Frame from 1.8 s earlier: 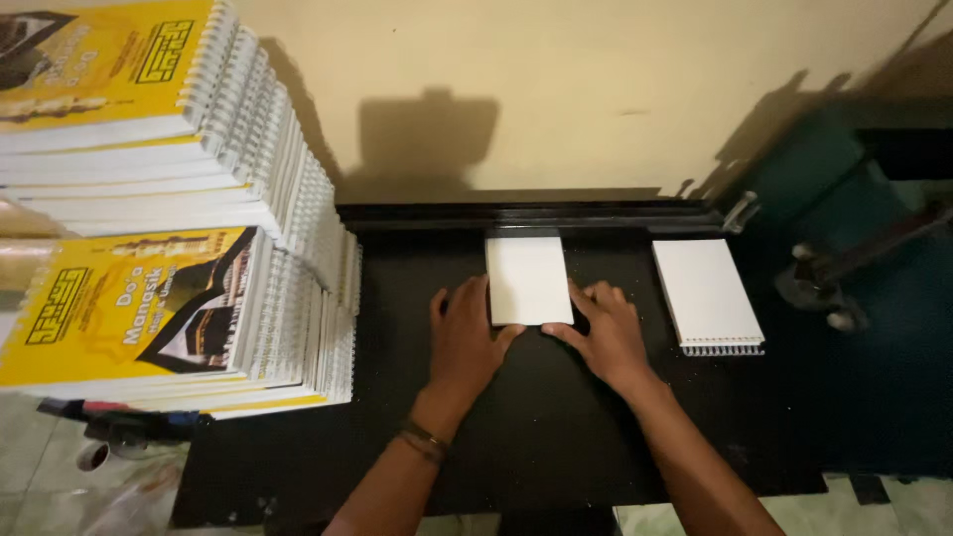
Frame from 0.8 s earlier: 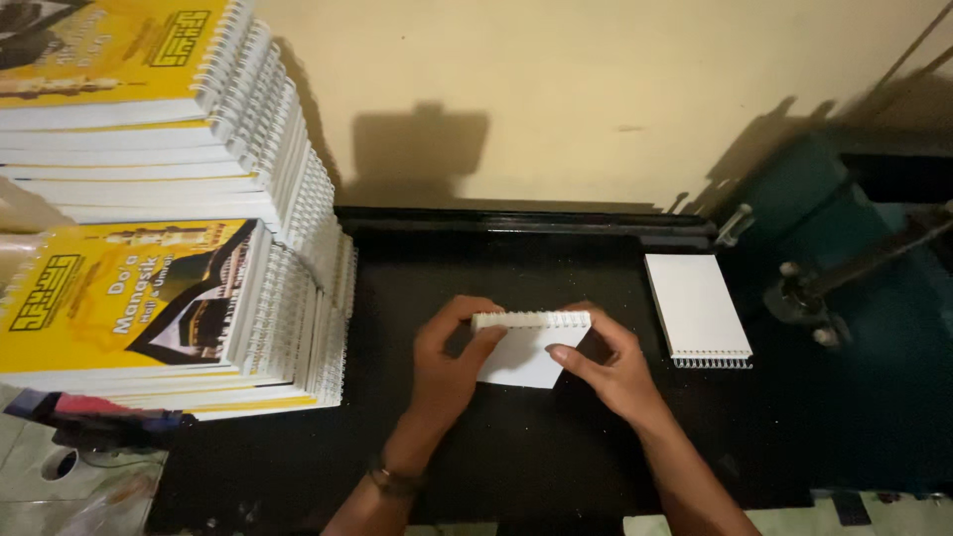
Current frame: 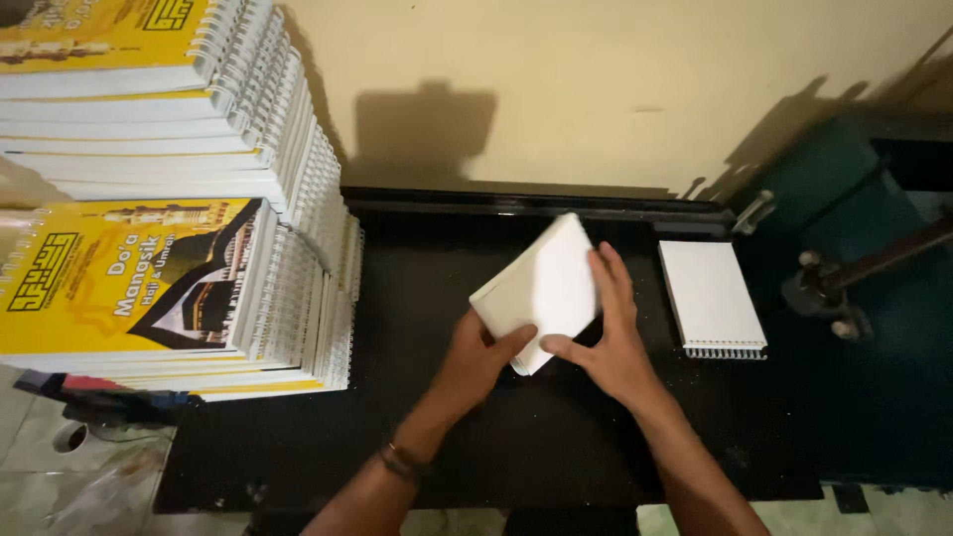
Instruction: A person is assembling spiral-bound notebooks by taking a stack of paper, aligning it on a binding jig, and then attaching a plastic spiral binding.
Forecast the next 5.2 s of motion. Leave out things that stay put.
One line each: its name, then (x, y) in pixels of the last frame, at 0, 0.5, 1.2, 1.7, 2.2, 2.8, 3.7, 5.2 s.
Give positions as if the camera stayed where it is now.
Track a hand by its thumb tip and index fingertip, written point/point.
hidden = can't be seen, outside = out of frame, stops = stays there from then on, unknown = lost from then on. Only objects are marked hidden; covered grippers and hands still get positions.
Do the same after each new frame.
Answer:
spiral booklet with yellow cover: (538, 293) (516, 279) (561, 307) (576, 341) (535, 301) (561, 325) (559, 319) (149, 232)
left hand: (530, 345)/(520, 307) (499, 314)/(482, 284) (520, 327)/(466, 258) (538, 341)/(538, 311) (508, 305)/(502, 306) (525, 332)/(521, 313) (527, 337)/(524, 310) outside
right hand: (542, 350)/(592, 259) (699, 286)/(657, 268) (600, 325)/(615, 297) (597, 332)/(598, 312) (563, 358)/(568, 331) (580, 340)/(596, 295) (576, 334)/(598, 309) (210, 252)/(248, 208)

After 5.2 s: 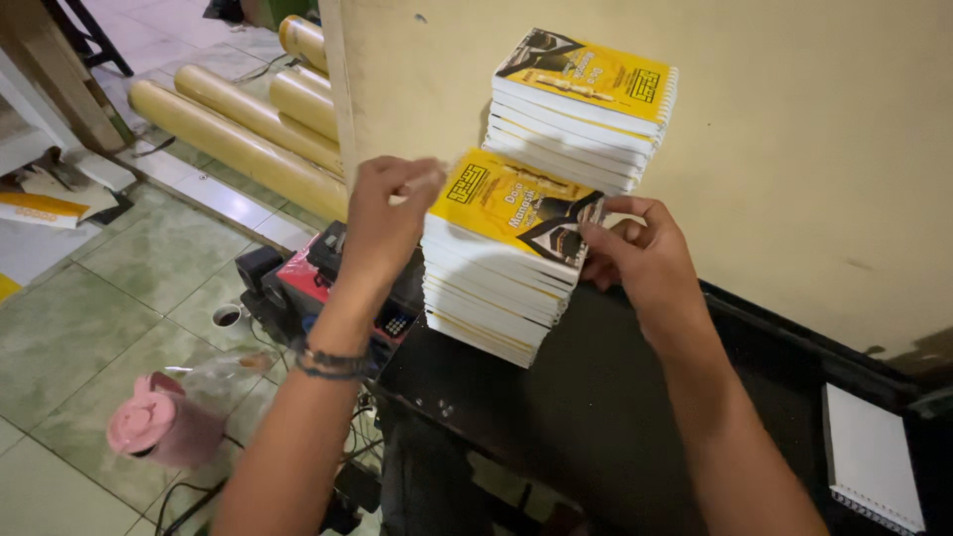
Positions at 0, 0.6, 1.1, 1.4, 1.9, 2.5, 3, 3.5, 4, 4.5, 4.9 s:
spiral booklet with yellow cover: (873, 457) (873, 457) (873, 457) (873, 457) (890, 458) (789, 499) (764, 478) (765, 492) (767, 492) (778, 514) (781, 519)
left hand: (442, 191)/(434, 169) (438, 233)/(425, 197) (454, 363)/(454, 357) (638, 431)/(652, 424) (697, 475)/(710, 466) (777, 485)/(784, 464) (769, 476)/(765, 466) (759, 481)/(762, 466) (757, 486)/(759, 466) (781, 496)/(781, 476) (792, 517)/(794, 491)
right hand: (586, 236)/(604, 219) (558, 282)/(602, 222) (695, 392)/(712, 367) (897, 505)/(920, 495) (892, 535)/(902, 526) (840, 511)/(831, 495) (815, 488)/(791, 466) (799, 506)/(769, 454) (796, 491)/(777, 466) (836, 521)/(794, 492) (831, 535)/(822, 499)

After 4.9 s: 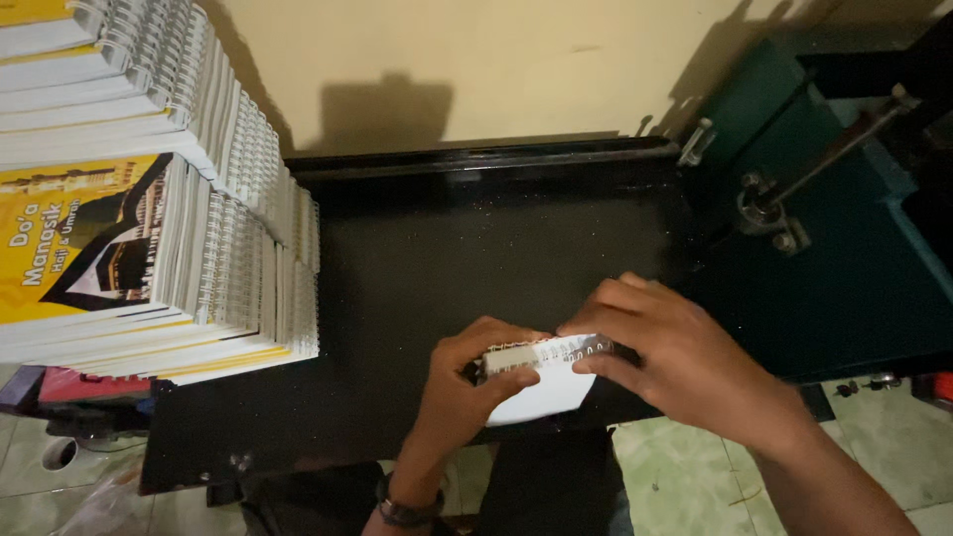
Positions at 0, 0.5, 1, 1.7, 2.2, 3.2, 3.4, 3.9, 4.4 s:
spiral booklet with yellow cover: (543, 381) (542, 366) (536, 355) (510, 300) (498, 301) (485, 221) stops
left hand: (542, 380)/(544, 349) (534, 371)/(543, 351) (527, 374)/(510, 333) (469, 338)/(427, 298) (489, 378)/(450, 318) (481, 273)/(447, 224) (481, 274)/(447, 228) stops
right hand: (576, 377)/(563, 344) (576, 374)/(545, 313) (566, 354)/(553, 320) (540, 241)/(543, 222) (525, 368)/(552, 308) (506, 277)/(528, 231) stops

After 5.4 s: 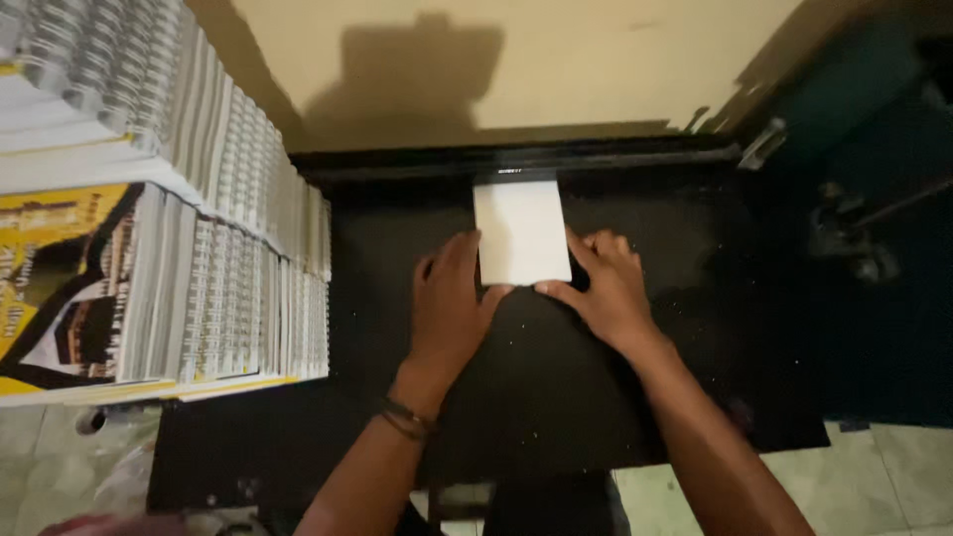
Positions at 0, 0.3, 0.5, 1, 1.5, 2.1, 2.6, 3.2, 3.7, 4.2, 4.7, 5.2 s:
spiral booklet with yellow cover: (523, 231) (522, 231) (520, 231) (521, 231) (522, 231) (500, 292) (504, 331) (505, 349) (542, 355) (543, 363) (538, 342) (532, 335)
left hand: (510, 291)/(480, 240) (511, 293)/(480, 243) (510, 290)/(481, 242) (512, 292)/(478, 242) (510, 294)/(477, 243) (494, 380)/(486, 326) (483, 397)/(470, 359) (461, 413)/(441, 346) (516, 386)/(507, 344) (522, 385)/(514, 354) (515, 373)/(505, 350) (467, 374)/(458, 342)
right hand: (544, 295)/(564, 237) (541, 296)/(565, 239) (544, 293)/(564, 235) (543, 296)/(563, 235) (545, 294)/(563, 237) (511, 422)/(546, 329) (593, 343)/(593, 308) (567, 384)/(558, 354) (567, 356)/(562, 330) (568, 354)/(561, 324) (539, 387)/(544, 345) (586, 350)/(595, 317)

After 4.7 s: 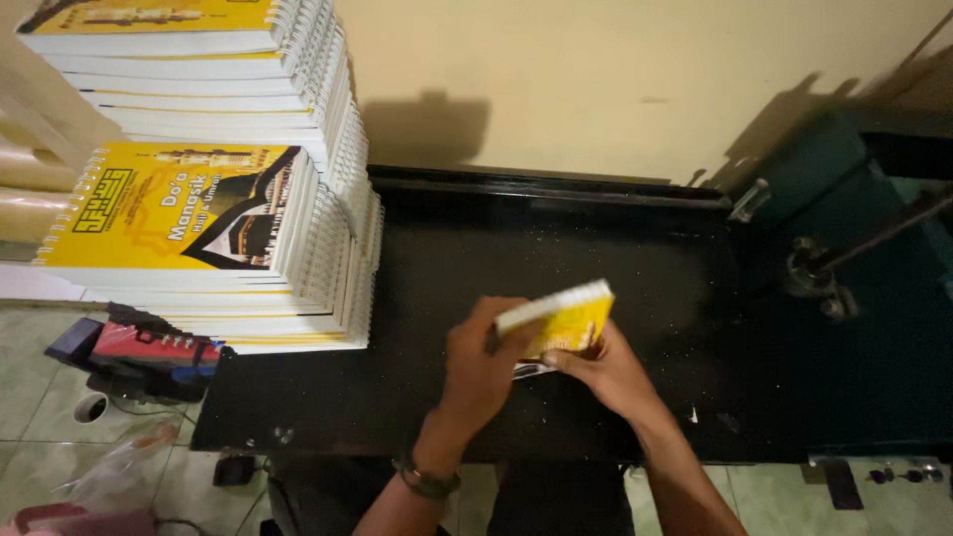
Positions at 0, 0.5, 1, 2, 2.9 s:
spiral booklet with yellow cover: (555, 326) (550, 322) (557, 329) (543, 343) (150, 190)
left hand: (540, 333)/(532, 320) (498, 336)/(492, 312) (510, 341)/(501, 334) (462, 381)/(478, 336) outside
right hand: (551, 371)/(559, 337) (594, 345)/(604, 317) (567, 355)/(583, 317) (592, 364)/(579, 340) (268, 198)/(306, 145)

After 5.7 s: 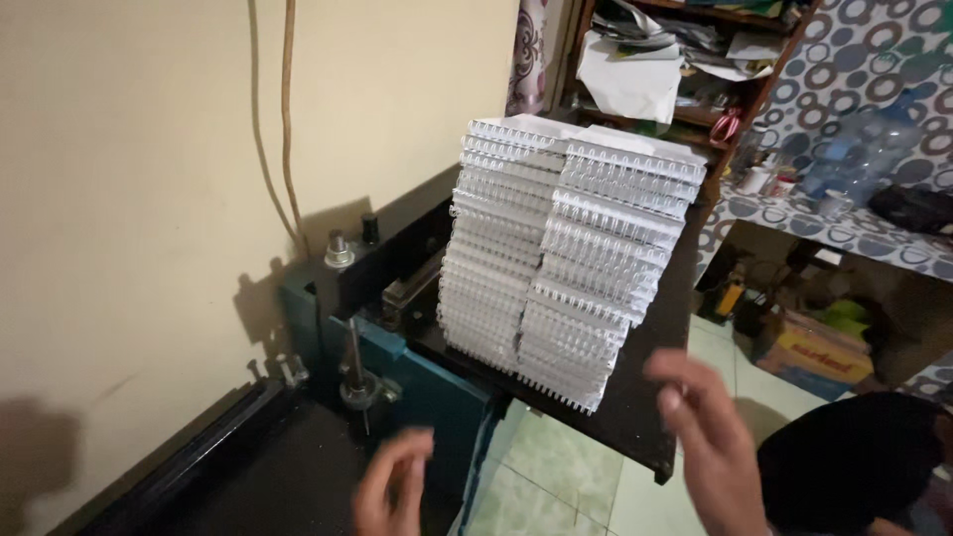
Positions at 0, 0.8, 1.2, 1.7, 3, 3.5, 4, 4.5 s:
bundle of white spiral booklets: (614, 226) (629, 228) (662, 234) (665, 237) (688, 245) (712, 250) (753, 293) (594, 342)
left hand: (428, 477)/(433, 451) (569, 313)/(549, 274) (604, 330)/(586, 287) (590, 304)/(580, 297) (614, 243)/(610, 249) (636, 239)/(611, 261) (667, 291)/(626, 294) (429, 491)/(439, 372)
right hand: (670, 407)/(651, 386) (702, 243)/(642, 233) (698, 231)/(650, 227) (687, 218)/(643, 240) (695, 254)/(675, 272) (725, 249)/(688, 256) (775, 289)/(730, 285) (642, 377)/(580, 356)

